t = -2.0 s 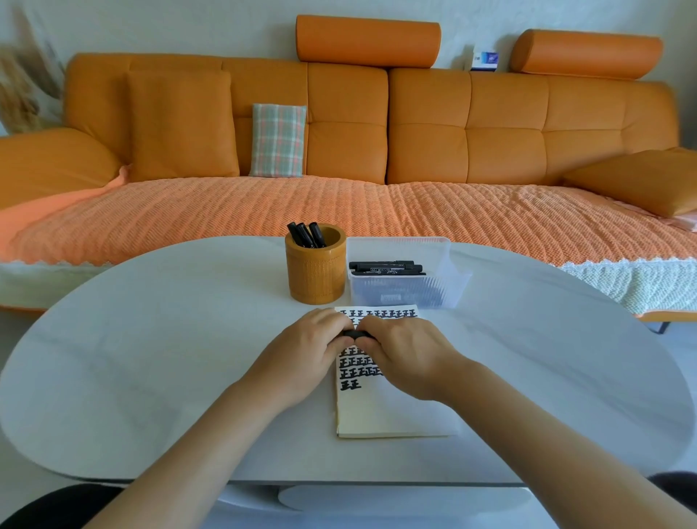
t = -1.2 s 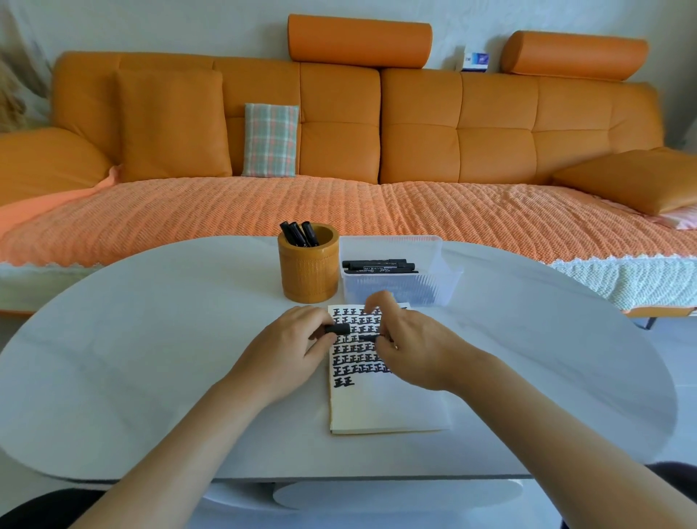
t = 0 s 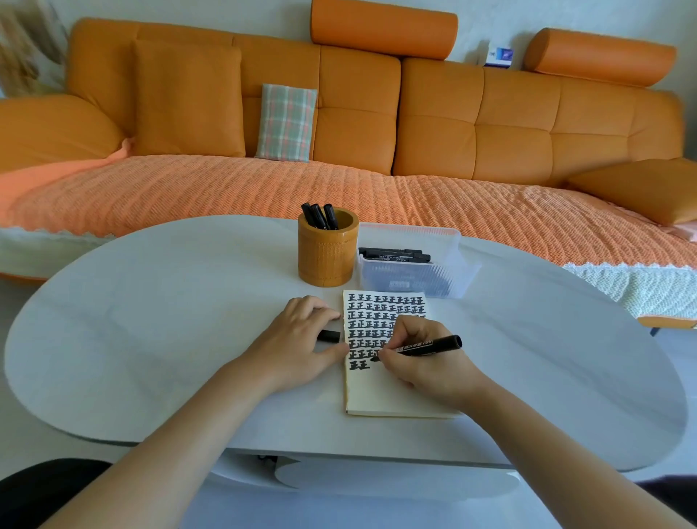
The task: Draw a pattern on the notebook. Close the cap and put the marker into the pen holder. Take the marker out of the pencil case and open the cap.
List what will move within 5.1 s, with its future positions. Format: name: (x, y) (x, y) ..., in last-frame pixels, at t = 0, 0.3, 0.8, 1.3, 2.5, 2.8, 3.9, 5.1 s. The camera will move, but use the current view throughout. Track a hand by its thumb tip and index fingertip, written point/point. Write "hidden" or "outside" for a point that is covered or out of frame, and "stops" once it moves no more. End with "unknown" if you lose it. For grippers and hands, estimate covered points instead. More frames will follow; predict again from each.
black marker: (420, 349) (415, 353) (422, 352) (419, 354) (398, 317) (392, 317) (393, 319) hidden
black marker cap: (329, 336) (328, 338) (331, 330) (329, 335) (339, 306) (346, 311) hidden hidden
left hand: (351, 344)/(342, 312) (351, 345)/(343, 311) (352, 345)/(343, 311) (352, 344)/(343, 310) (338, 313)/(345, 303) (344, 318)/(351, 306) (344, 319)/(347, 308) (342, 309)/(347, 293)
right hand: (380, 352)/(396, 357) (380, 358)/(393, 362) (383, 358)/(396, 362) (381, 361)/(393, 363) (397, 320)/(392, 303) (397, 317)/(386, 306) (372, 314)/(411, 330) (386, 227)/(368, 235)

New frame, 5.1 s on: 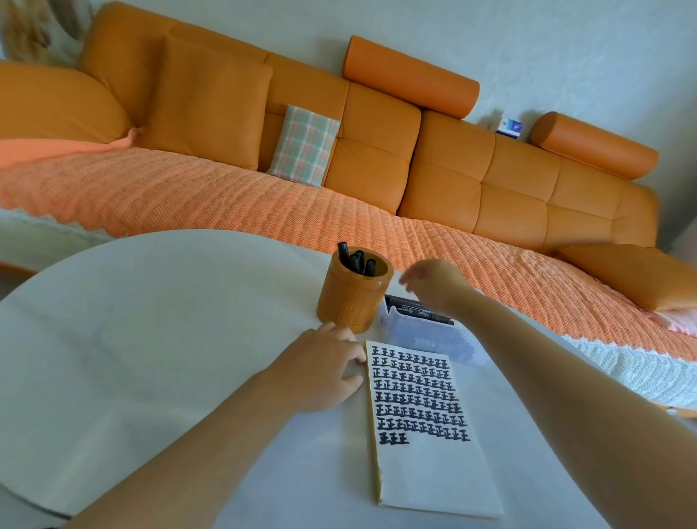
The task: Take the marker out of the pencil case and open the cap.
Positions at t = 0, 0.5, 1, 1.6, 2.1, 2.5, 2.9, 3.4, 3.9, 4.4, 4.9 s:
black marker: hidden hidden hidden (447, 304) (425, 349) (427, 375) (423, 380) (417, 378) (421, 376) (443, 380) (469, 407)
black marker cap: hidden hidden hidden hidden (388, 351) (402, 370) (410, 377) (408, 376) (410, 374) (401, 364) (348, 379)
left hand: (372, 368)/(375, 348) (346, 298)/(331, 276) (361, 299)/(332, 261) (385, 319)/(379, 302) (395, 360)/(402, 346) (412, 381)/(418, 365) (414, 385)/(415, 374) (414, 380)/(419, 375) (415, 378)/(420, 373) (397, 367)/(410, 353) (350, 378)/(352, 372)
right hand: (418, 280)/(398, 284) (422, 309)/(404, 304) (415, 300)/(407, 302) (451, 303)/(442, 299) (426, 362)/(427, 350) (423, 376)/(410, 368) (420, 381)/(421, 388) (419, 380)/(420, 387) (422, 378)/(423, 382) (450, 385)/(441, 365) (450, 405)/(439, 365)

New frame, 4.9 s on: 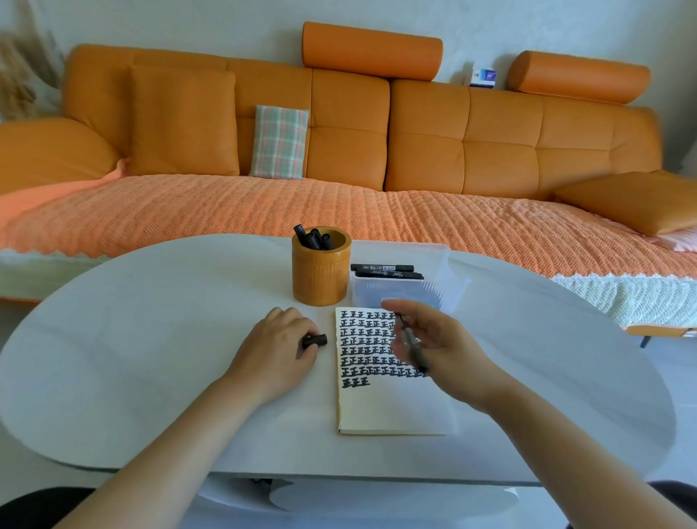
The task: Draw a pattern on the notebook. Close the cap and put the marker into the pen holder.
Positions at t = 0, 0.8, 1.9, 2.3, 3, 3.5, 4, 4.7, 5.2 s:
black marker: (413, 344) (418, 373) (419, 377) (422, 377) (404, 332) (393, 326) (376, 334) (351, 253) (337, 205)
black marker cap: (315, 340) (319, 339) (319, 339) (319, 339) (335, 313) (344, 317) (361, 335) hidden hidden
left hand: (316, 339)/(319, 334) (319, 340)/(319, 337) (318, 339)/(320, 337) (319, 338)/(322, 336) (333, 317)/(342, 307) (341, 322)/(349, 308) (361, 333)/(366, 338) (310, 234)/(302, 212) (305, 229)/(309, 212)
right hand: (399, 346)/(382, 312) (383, 377)/(395, 379) (384, 381)/(395, 384) (388, 386)/(400, 384) (408, 320)/(379, 313) (392, 326)/(380, 317) (376, 344)/(374, 341) (356, 220)/(374, 249) (342, 183)/(336, 173)

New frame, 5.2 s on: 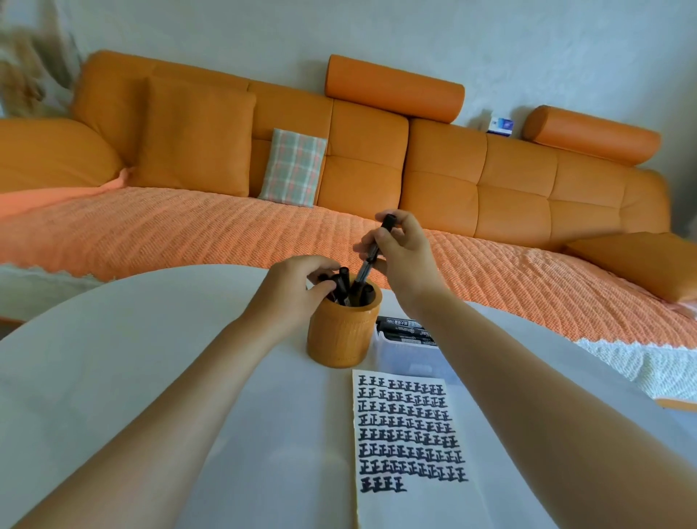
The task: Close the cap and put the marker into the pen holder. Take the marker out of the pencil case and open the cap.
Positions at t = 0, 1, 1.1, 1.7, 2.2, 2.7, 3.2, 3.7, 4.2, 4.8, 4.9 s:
black marker: (372, 257) (358, 290) (365, 297) stops
black marker: hidden hidden hidden hidden (405, 329) (451, 324) (470, 392) (445, 428) (421, 433) (422, 424) (424, 425)
black marker cap: hidden hidden hidden hidden hidden hidden (425, 396) (412, 420) (405, 431) (402, 421) (404, 421)
left hand: (331, 281)/(337, 260) (348, 291)/(351, 261) (348, 294)/(343, 250) (349, 334)/(318, 286) (398, 366)/(412, 330) (418, 380)/(422, 327) (428, 407)/(436, 389) (415, 438)/(420, 415) (413, 441)/(414, 425) (406, 428)/(408, 415) (412, 439)/(412, 417)
right hand: (380, 233)/(376, 221) (370, 291)/(351, 276) (389, 284)/(371, 272) (418, 335)/(408, 325) (413, 330)/(404, 328) (452, 324)/(448, 330) (470, 397)/(471, 388) (443, 432)/(438, 442) (419, 432)/(419, 438) (418, 423)/(423, 441) (420, 425)/(428, 444)

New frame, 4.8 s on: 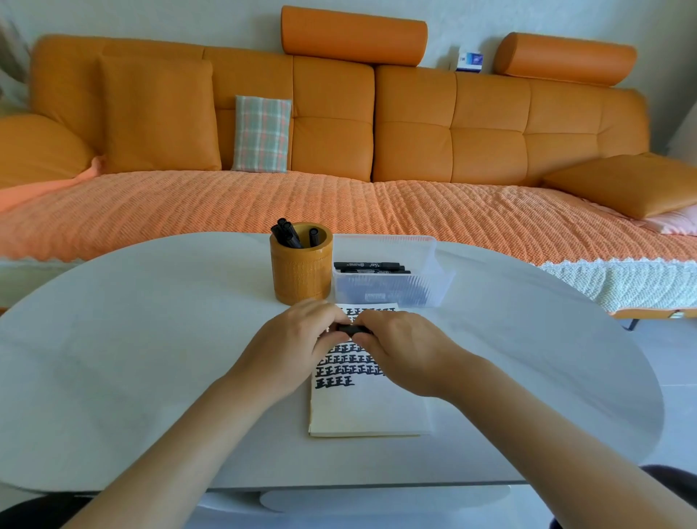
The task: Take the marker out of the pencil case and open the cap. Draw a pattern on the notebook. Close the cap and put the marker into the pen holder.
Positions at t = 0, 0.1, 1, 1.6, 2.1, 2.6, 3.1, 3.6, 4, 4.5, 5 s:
black marker: (360, 329) (362, 329) (378, 320) (398, 363) (401, 369) (401, 373) (401, 373) (403, 373) (407, 334) (380, 321) (365, 332)
black marker cap: (343, 328) (344, 328) (311, 317) (300, 339) (302, 338) (302, 339) (301, 339) (301, 338) (303, 313) (323, 317) (334, 328)
left hand: (346, 333)/(348, 324) (351, 340)/(352, 325) (309, 320)/(319, 305) (304, 342)/(304, 333) (299, 340)/(304, 333) (299, 340)/(304, 333) (299, 340)/(304, 333) (299, 341)/(305, 334) (303, 318)/(311, 306) (321, 324)/(326, 310) (333, 333)/(337, 320)
right hand: (356, 329)/(364, 343) (358, 330)/(368, 345) (394, 325)/(374, 336) (371, 365)/(367, 359) (365, 372)/(381, 377) (366, 378)/(383, 382) (365, 378)/(380, 382) (371, 380)/(385, 381) (395, 331)/(370, 311) (387, 322)/(373, 308) (372, 330)/(358, 322)

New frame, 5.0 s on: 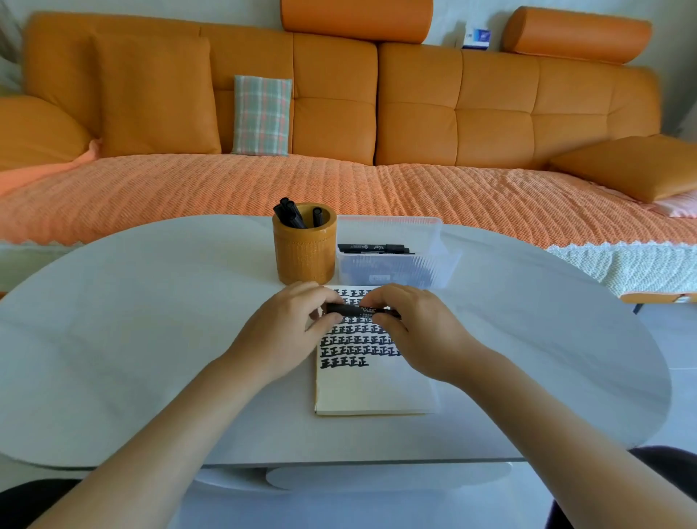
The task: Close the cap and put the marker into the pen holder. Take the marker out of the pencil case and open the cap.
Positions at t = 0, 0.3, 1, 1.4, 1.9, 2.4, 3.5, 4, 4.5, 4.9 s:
black marker: (370, 312) (370, 317) (358, 218) (306, 182) (302, 212) stops
black marker: hidden hidden hidden hidden hidden hidden (380, 277) (365, 309) (358, 314) (351, 315)
left hand: (338, 313)/(342, 301) (355, 312)/(356, 326) (313, 246)/(282, 217) (304, 243)/(284, 213) (303, 242)/(280, 214) (299, 289)/(298, 281) (310, 298)/(312, 289) (341, 310)/(349, 288) (350, 320)/(352, 307) (348, 318)/(352, 312)
right hand: (377, 310)/(363, 302) (359, 324)/(375, 330) (357, 199)/(344, 208) (315, 168)/(310, 158) (349, 200)/(340, 203) (381, 249)/(372, 244) (378, 292)/(364, 284) (370, 321)/(374, 311) (357, 315)/(361, 322) (355, 314)/(357, 320)

